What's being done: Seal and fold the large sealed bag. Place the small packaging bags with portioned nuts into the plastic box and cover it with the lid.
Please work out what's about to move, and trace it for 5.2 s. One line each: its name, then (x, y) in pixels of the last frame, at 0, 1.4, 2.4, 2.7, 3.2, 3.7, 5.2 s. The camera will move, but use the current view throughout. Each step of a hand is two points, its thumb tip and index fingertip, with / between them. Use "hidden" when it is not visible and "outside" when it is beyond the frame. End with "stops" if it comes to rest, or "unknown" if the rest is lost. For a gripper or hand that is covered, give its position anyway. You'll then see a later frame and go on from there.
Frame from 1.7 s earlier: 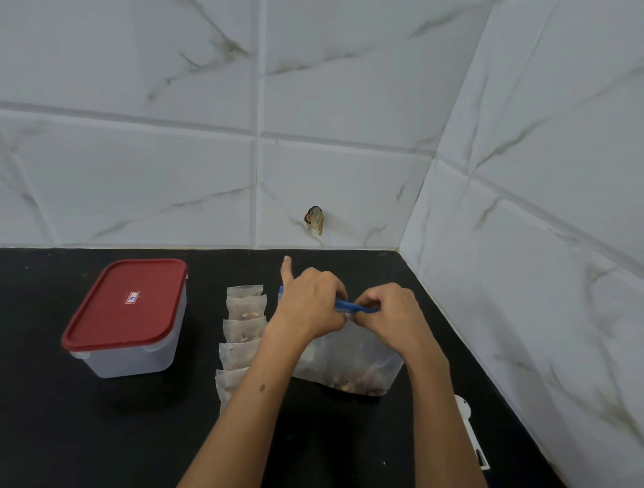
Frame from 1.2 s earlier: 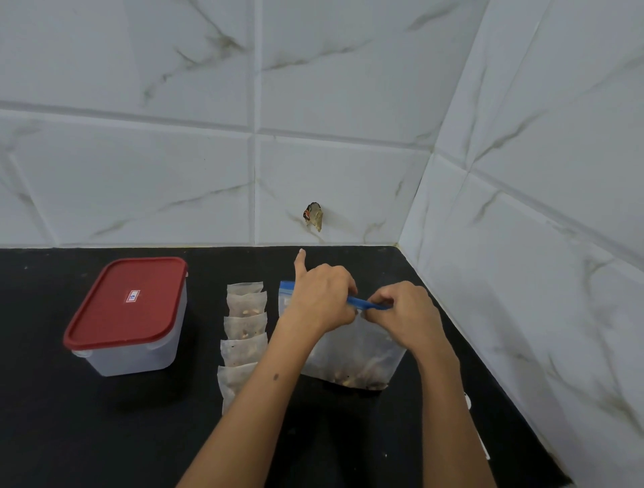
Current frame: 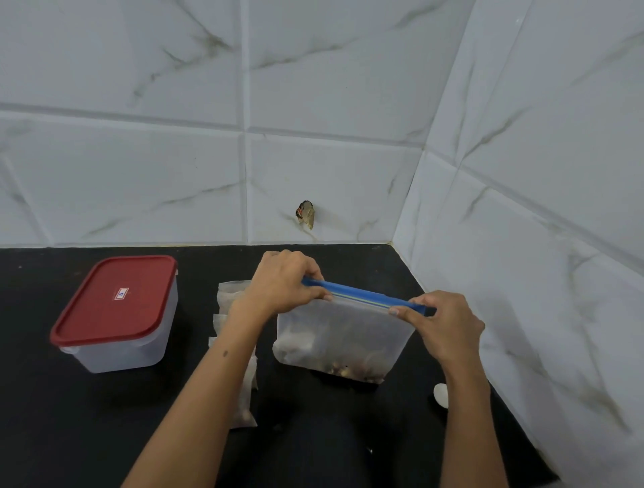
large zip bag with blue seal: (342, 334) (340, 382) (347, 374) (345, 384) (342, 392) (340, 370) (395, 381)
left hand: (334, 290)/(323, 279) (296, 387)/(288, 367) (304, 364)/(310, 362) (304, 352)/(294, 339) (317, 414)/(298, 365) (311, 350)/(304, 344) (245, 275)/(248, 259)
right hand: (392, 301)/(408, 301) (395, 404)/(399, 400) (413, 369)/(403, 386) (405, 371)/(411, 397) (393, 375)/(392, 395) (385, 406)/(387, 404) (304, 323)/(339, 291)

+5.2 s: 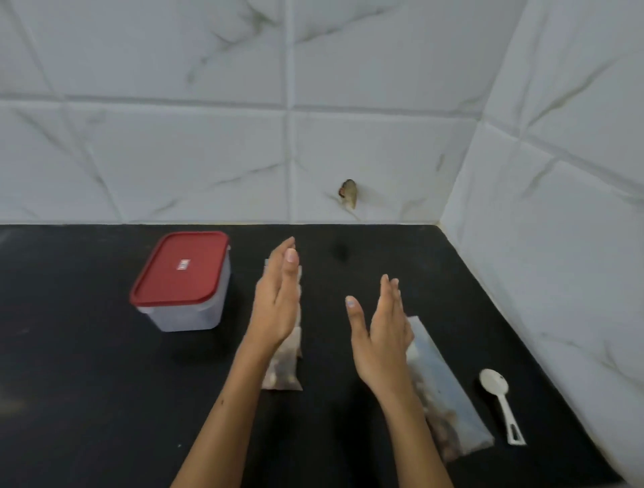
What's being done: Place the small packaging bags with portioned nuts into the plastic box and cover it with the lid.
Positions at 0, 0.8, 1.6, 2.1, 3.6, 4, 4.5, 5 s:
red plastic lid: (182, 267) (196, 272) (207, 275) (201, 271) (152, 229) (89, 257) (105, 311) (105, 317)
clear plastic box: (187, 308) (193, 317) (194, 320) (191, 318) (180, 310) (188, 281) stops
left hand: (293, 248)/(295, 235) (145, 240)/(166, 244) (171, 238)/(184, 250) (171, 242)/(180, 251) (165, 243)/(182, 251) (26, 227)/(76, 250) (45, 277)/(62, 295) (57, 274)/(53, 283)
right hand: (348, 297)/(384, 269) (205, 233)/(230, 238) (227, 234)/(222, 245) (221, 226)/(222, 226) (164, 183)/(159, 176) (56, 244)/(47, 232) (107, 338)/(85, 325) (97, 321)/(78, 302)

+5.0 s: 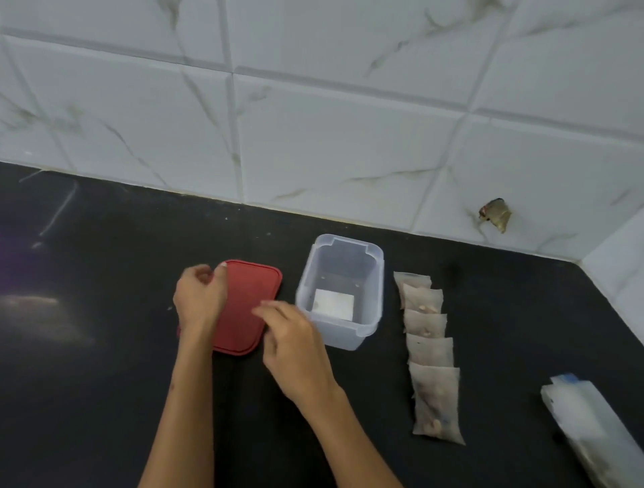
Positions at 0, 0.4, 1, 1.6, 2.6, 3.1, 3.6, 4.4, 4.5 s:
large zip bag with blue seal: (594, 433) (594, 433) outside (538, 380) (345, 288) (343, 301) (340, 303) (348, 302) (348, 302)
left hand: (220, 262)/(206, 268) (455, 294)/(453, 285) (634, 466)/(588, 438) (514, 371)/(481, 358) (336, 278)/(337, 285) (334, 299)/(354, 281) (337, 299)/(345, 286) (421, 365)/(411, 367) (416, 372)/(414, 372)
right hand: (270, 327)/(252, 302) (529, 352)/(529, 327) outside (548, 363)/(554, 369) (355, 282)/(356, 277) (355, 302)/(354, 292) (350, 293)/(350, 286) (447, 371)/(453, 371) (450, 376)/(454, 374)

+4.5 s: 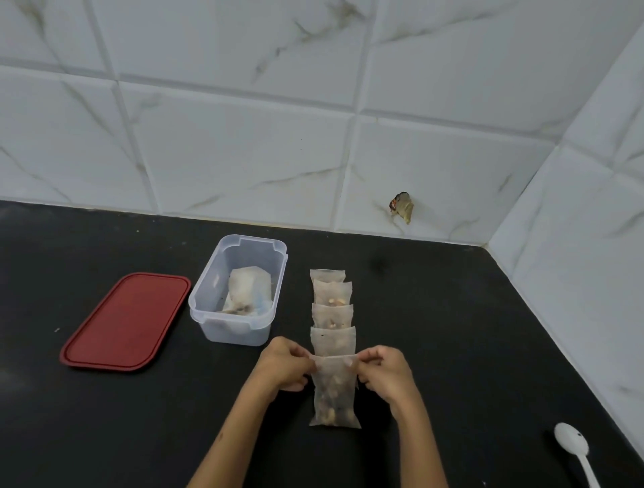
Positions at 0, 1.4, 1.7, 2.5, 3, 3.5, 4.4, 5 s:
pair of small nut bags: (335, 383) (273, 269) (246, 262) (244, 282) (246, 275) (248, 269) stops
pair of small nut bags: (332, 306) (332, 306) (332, 306) (332, 306) (332, 306) (334, 323) (338, 302) (318, 273)
left hand: (316, 363)/(315, 364) (253, 239)/(243, 237) (230, 238)/(236, 240) (248, 287)/(249, 277) (274, 246)/(278, 233) (309, 307)/(306, 295) (319, 283)/(321, 282) (296, 243)/(296, 239)
right hand: (349, 363)/(353, 360) (294, 241)/(299, 234) (275, 242)/(265, 239) (252, 272)/(254, 272) (311, 252)/(316, 235) (350, 306)/(353, 309) (349, 280)/(347, 283) (334, 251)/(335, 249)

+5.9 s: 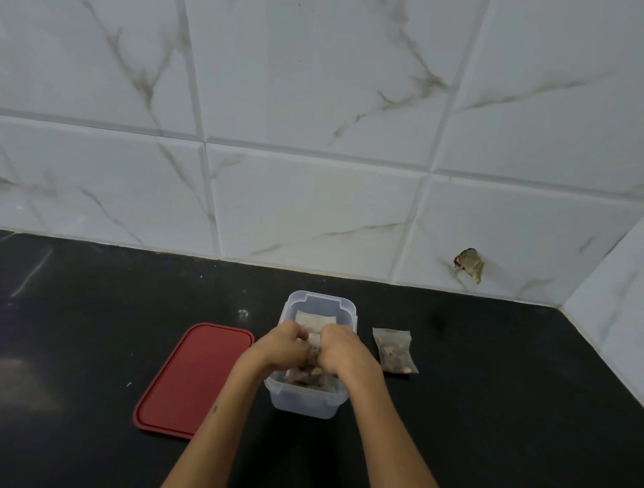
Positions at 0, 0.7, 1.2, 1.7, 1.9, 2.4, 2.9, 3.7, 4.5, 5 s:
red plastic lid: (193, 378) (193, 378) (193, 378) (193, 378) (193, 378) (193, 378) (193, 378) (193, 378) (201, 353) (306, 324)
single small nut bag: (394, 351) (394, 351) (397, 352) (394, 355) (402, 354) (359, 331) (320, 352) (292, 351) (304, 360) hidden
left hand: (301, 360)/(310, 352) (305, 361)/(310, 348) (389, 335)/(389, 324) (381, 328)/(379, 332) (387, 325)/(392, 324) (337, 285)/(334, 284) (303, 329)/(308, 310) (281, 301)/(287, 286) (176, 305)/(185, 331) (273, 308)/(265, 292)
right hand: (323, 354)/(322, 343) (310, 360)/(309, 348) (406, 325)/(417, 327) (403, 330)/(404, 338) (415, 332)/(412, 337) (371, 298)/(371, 309) (341, 321)/(347, 306) (302, 319)/(308, 298) (176, 326)/(219, 322) (335, 302)/(345, 303)

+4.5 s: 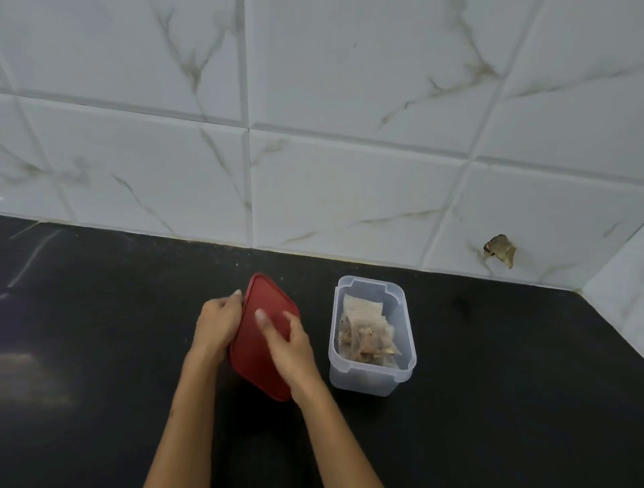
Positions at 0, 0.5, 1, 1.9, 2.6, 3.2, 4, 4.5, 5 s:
red plastic lid: (265, 336) (370, 305) (377, 324) (372, 323) (367, 330) (366, 333) (373, 329) (373, 331) (414, 358)
clear plastic box: (370, 337) (370, 337) (370, 337) (370, 337) (370, 337) (370, 337) (370, 337) (369, 389) (414, 426)
left hand: (238, 289)/(247, 315) (342, 290)/(328, 276) (346, 308)/(340, 297) (340, 311)/(333, 297) (345, 273)/(352, 287) (344, 274)/(350, 284) (363, 301)/(343, 283) (343, 304)/(340, 307) (377, 332)/(376, 331)
right hand: (251, 308)/(277, 306) (403, 283)/(410, 284) (411, 309)/(410, 309) (403, 306)/(412, 298) (395, 282)/(383, 304) (399, 283)/(388, 302) (379, 316)/(413, 299) (408, 318)/(415, 299) (452, 347)/(451, 325)

